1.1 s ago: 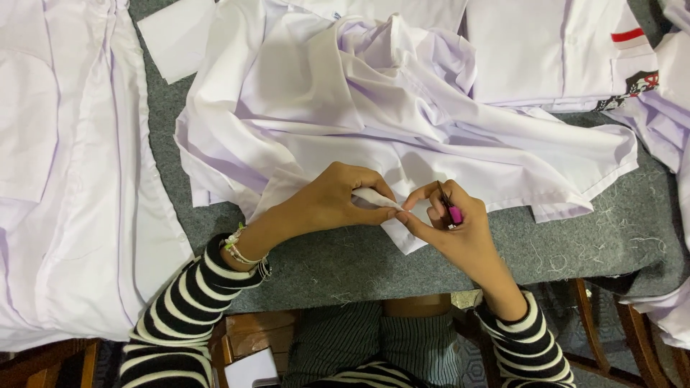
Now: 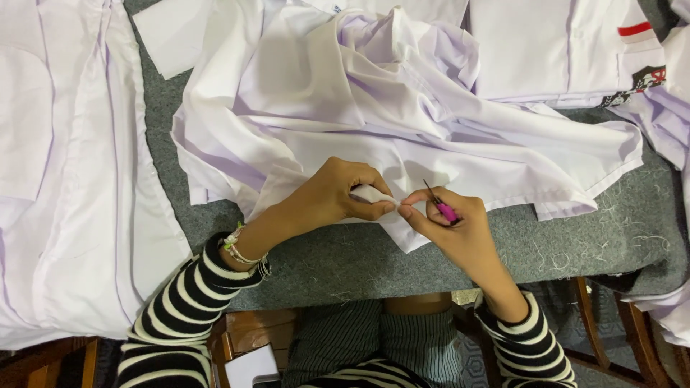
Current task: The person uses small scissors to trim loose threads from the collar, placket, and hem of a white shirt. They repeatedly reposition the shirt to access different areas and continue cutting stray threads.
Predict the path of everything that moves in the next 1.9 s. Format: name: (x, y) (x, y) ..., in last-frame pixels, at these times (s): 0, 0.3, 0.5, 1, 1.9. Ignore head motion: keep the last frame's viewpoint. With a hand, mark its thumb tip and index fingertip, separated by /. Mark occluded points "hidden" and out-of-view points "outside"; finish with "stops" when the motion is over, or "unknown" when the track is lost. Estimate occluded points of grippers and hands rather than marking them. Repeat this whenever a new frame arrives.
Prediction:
small pink-handled thread scissors: (443, 207) (431, 210) (430, 209) (424, 194) (425, 212)
right hand: (402, 217)/(404, 203) (401, 213)/(404, 208) (404, 212)/(405, 208) (439, 195)/(422, 187) (414, 216)/(423, 214)

